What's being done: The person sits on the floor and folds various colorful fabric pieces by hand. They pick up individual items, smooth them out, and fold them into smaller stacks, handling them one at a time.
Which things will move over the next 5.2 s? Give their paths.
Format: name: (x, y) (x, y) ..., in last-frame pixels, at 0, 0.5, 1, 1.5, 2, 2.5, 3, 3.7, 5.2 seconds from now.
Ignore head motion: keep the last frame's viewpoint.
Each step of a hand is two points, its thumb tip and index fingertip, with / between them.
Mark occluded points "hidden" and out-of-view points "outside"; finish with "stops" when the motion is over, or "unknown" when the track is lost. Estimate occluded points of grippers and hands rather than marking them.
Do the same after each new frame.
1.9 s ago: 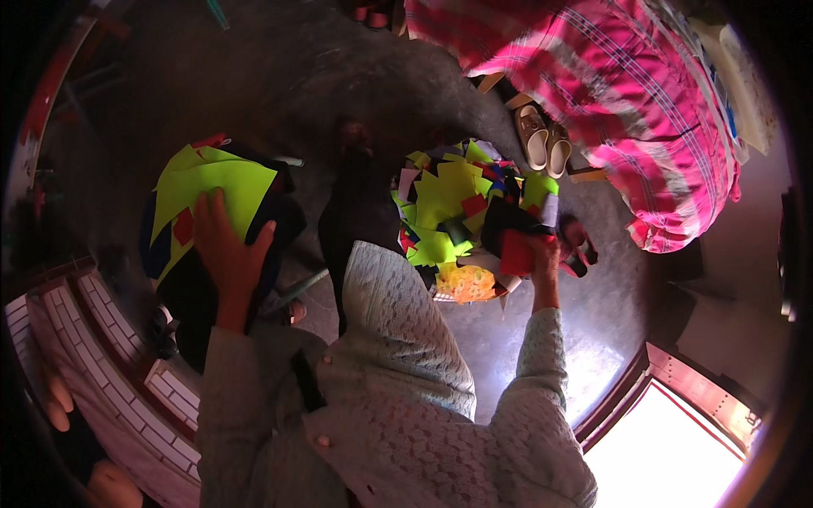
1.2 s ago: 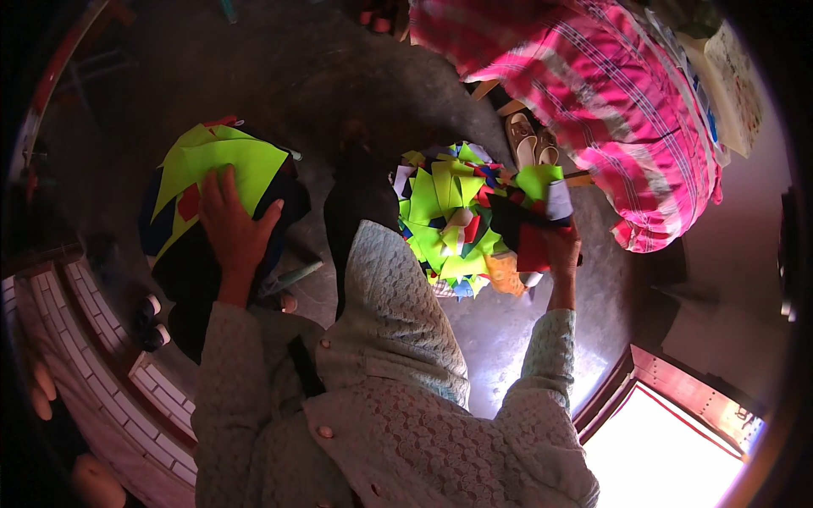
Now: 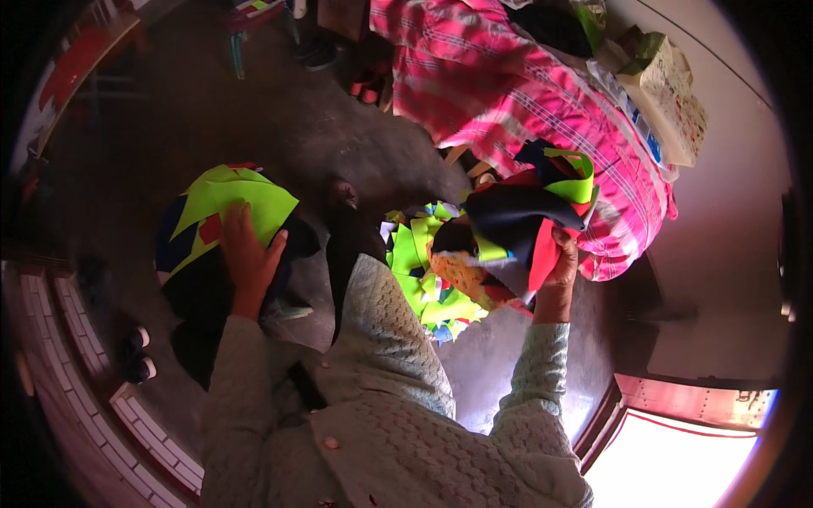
bundle of colorful fabric scraps: (518, 229) (367, 296) (361, 287) (365, 300) (357, 297) (355, 294) (349, 300) (346, 298) (354, 297)
long lavender fabric strip: (462, 250) (383, 257) (374, 262) (370, 266) (351, 295) (344, 307) (294, 307) (242, 309) (162, 103)
red fabric piece: (544, 257) (395, 319) (384, 326) (379, 335) (380, 336) (381, 337) (382, 338) (380, 337) hidden
left hand: (284, 233)/(250, 203) (268, 240)/(245, 219) (347, 292)/(327, 269) (370, 271)/(356, 238) (352, 282)/(347, 268) (335, 317)/(327, 304) (249, 320)/(241, 311) (170, 334)/(163, 317) (42, 139)/(37, 135)
right hand: (555, 237)/(558, 212) (383, 295)/(378, 267) (376, 305)/(371, 277) (374, 310)/(369, 300) (372, 323)/(363, 308) (375, 324)/(355, 304) (379, 319)/(360, 293) (377, 316)/(360, 285) (378, 312)/(370, 285)

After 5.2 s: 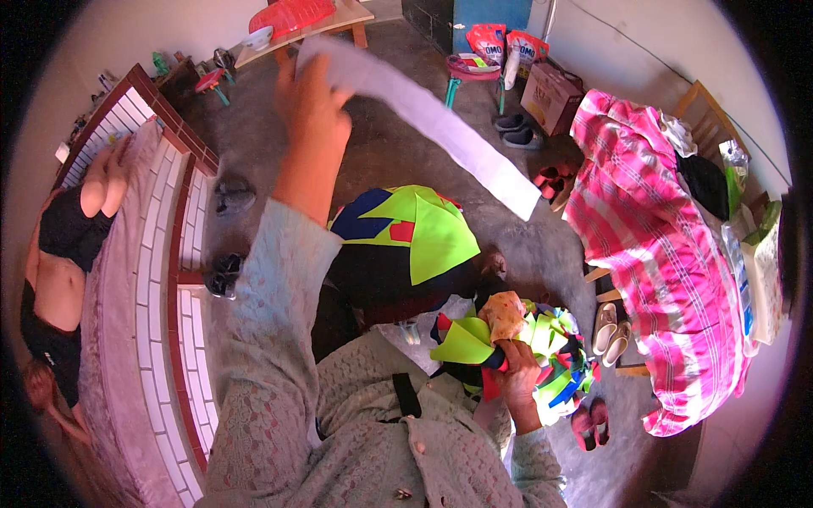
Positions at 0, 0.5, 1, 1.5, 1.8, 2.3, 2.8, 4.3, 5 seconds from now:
long lavender fabric strip: (426, 114) (375, 208) (386, 198) (471, 138) (416, 132) (376, 206) (390, 201) stops
left hand: (327, 61)/(314, 52) (306, 209)/(301, 209) (330, 174)/(332, 170) (455, 79)/(454, 77) (361, 88)/(366, 86) (299, 187)/(303, 183) (291, 220)/(277, 213) (497, 315)/(489, 309) (462, 297)/(465, 294)

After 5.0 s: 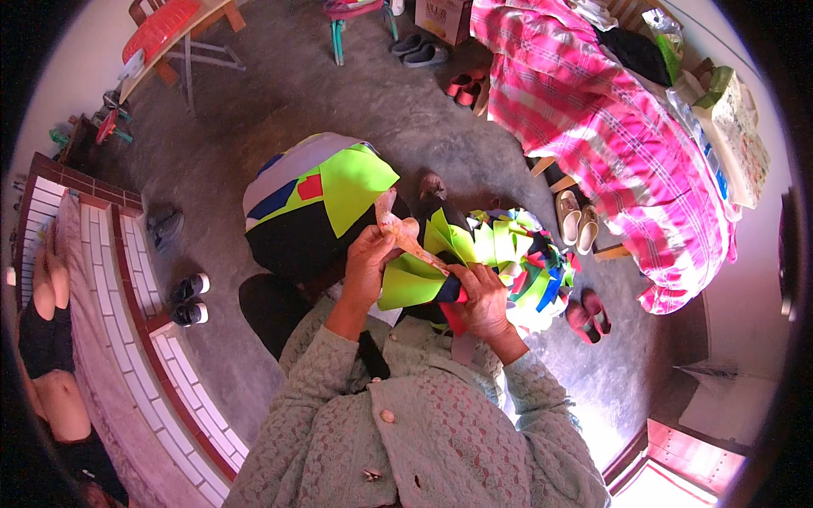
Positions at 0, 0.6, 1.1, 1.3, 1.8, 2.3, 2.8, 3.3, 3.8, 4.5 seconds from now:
bundle of colorful fabric scraps: (429, 274) (439, 270) (437, 298) (435, 300) (438, 298) (433, 295) (427, 297) (425, 290) stops
neon green fabric rectangle: hidden hidden (455, 255) (457, 257) (450, 252) (438, 263) (420, 243) (349, 231) (313, 207) (273, 228)
left hand: (392, 234)/(395, 229) (387, 260)/(385, 249) (443, 266)/(450, 248) (463, 259)/(465, 240) (453, 266)/(434, 248) (430, 254)/(420, 246) (404, 226)/(406, 222) (323, 223)/(325, 209) (280, 203)/(285, 183) (254, 231)/(245, 211)
right hand: (452, 298)/(454, 267) (463, 292)/(467, 263) (456, 320)/(449, 296) (451, 322)/(444, 296) (448, 319)/(438, 296) (450, 317)/(439, 296) (451, 319)/(440, 294) (456, 319)/(443, 292) (458, 314)/(448, 292) (461, 320)/(450, 291)

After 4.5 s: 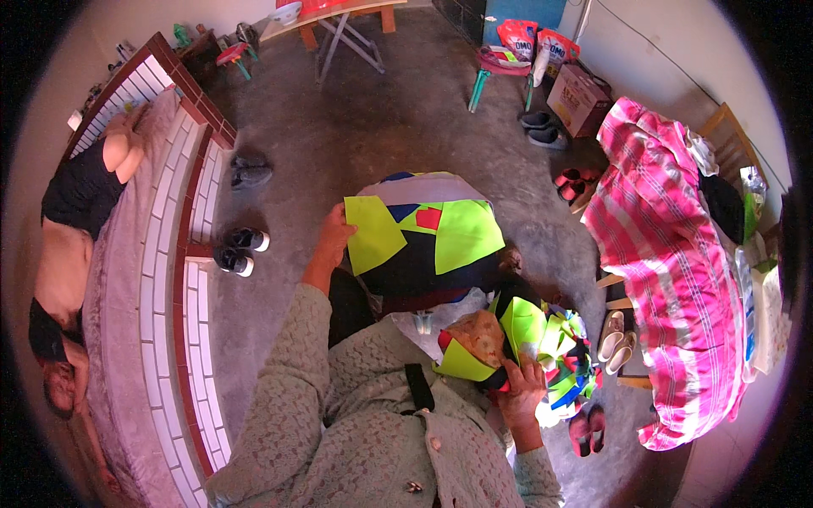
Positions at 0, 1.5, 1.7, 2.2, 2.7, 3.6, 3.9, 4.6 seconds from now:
large neon green fabric piece: (522, 325) (527, 308) (521, 317) (487, 258) (484, 227) (462, 217) (458, 217) (422, 211)
left hand: (355, 226)/(353, 204) (501, 296)/(500, 302) (497, 293)/(501, 295) (435, 233)/(451, 222) (459, 219)/(458, 188) (436, 240)/(433, 208) (435, 234)/(432, 203) (396, 214)/(389, 195)

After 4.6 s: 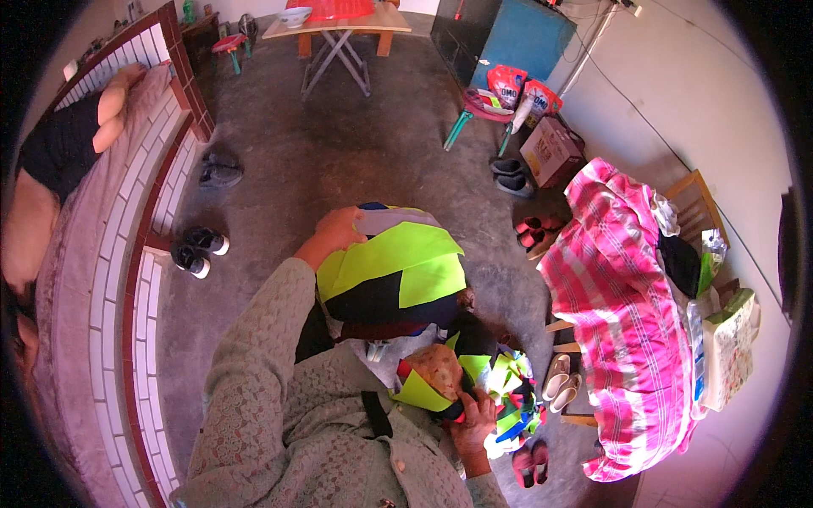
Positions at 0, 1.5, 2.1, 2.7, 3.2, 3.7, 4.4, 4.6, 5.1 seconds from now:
bundle of colorful fabric scraps: (445, 377) (440, 381) (442, 389) (444, 389) (436, 390) stops
pointed neon green fabric piece: (475, 366) (487, 365) (499, 366) (499, 363) (498, 312) (493, 299) (476, 223) (479, 280) (458, 274)
left hand: (364, 243)/(360, 222) (418, 324)/(418, 309) (467, 368)/(468, 350) (467, 348)/(464, 343) (445, 278)/(443, 277) (445, 255)/(447, 252) (433, 220)/(431, 214) (455, 296)/(453, 284) (444, 314)/(445, 286)
right hand: (454, 416)/(463, 394) (449, 415)/(461, 394) (448, 415)/(455, 395) (448, 418)/(454, 398) stops

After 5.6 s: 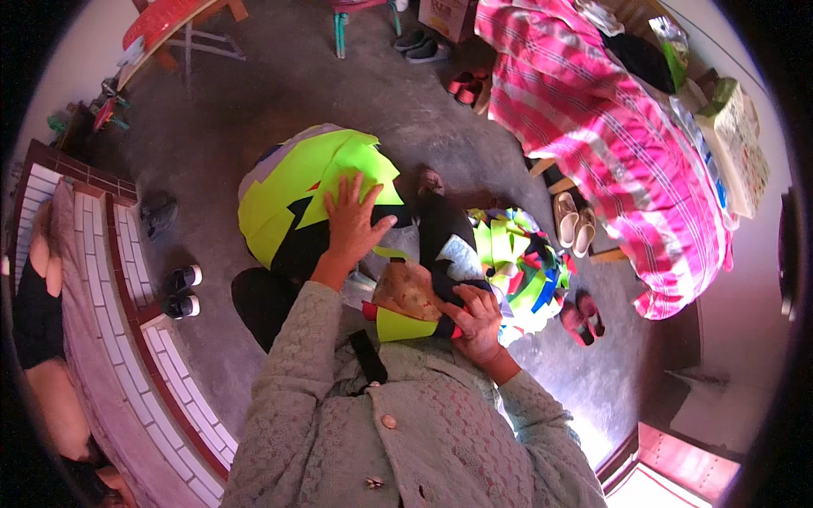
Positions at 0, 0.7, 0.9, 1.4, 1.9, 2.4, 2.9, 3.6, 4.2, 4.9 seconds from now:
bundle of colorful fabric scraps: (424, 295) (427, 296) (443, 292) (502, 237) (467, 276) (473, 275) (476, 268) (464, 278) (453, 281) (456, 277)
red fabric piece: hidden hidden (468, 325) (511, 298) (470, 314) (468, 315) (478, 316) (449, 345) (286, 227) (263, 148)
left hand: (392, 220)/(381, 187) (393, 254)/(396, 242) (386, 258)/(387, 251) (390, 266)/(392, 259) (397, 259)/(401, 257) (463, 287)/(466, 260) (471, 313)/(466, 290) (437, 351)/(432, 336) (277, 226)/(268, 198) (258, 163)/(243, 120)
right hand: (453, 327)/(445, 304) (454, 318)/(457, 299) (469, 300)/(478, 279) (523, 267)/(530, 238) (474, 293)/(479, 270) (481, 285)/(477, 268) (495, 286)/(480, 269) (479, 282)/(477, 269) stops

